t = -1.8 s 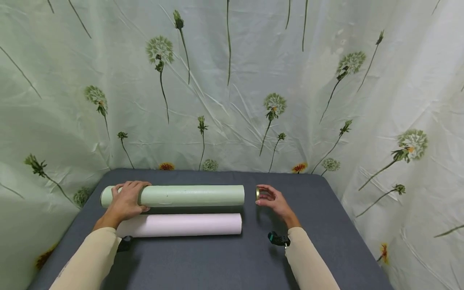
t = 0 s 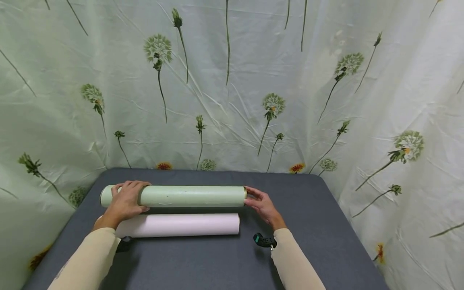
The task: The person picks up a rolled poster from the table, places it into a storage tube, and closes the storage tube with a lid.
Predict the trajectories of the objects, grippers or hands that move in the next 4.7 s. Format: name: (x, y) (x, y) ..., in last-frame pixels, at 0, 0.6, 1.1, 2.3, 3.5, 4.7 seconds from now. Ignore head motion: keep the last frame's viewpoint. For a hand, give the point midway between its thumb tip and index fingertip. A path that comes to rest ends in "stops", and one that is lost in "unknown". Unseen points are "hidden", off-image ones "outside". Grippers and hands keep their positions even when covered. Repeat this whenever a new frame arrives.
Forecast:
pale green storage tube: (173, 196) (173, 196) (173, 196) (176, 196) (175, 194) (165, 219)
right hand: (243, 196) (244, 195) (244, 195) (246, 193) (232, 194) (225, 219)

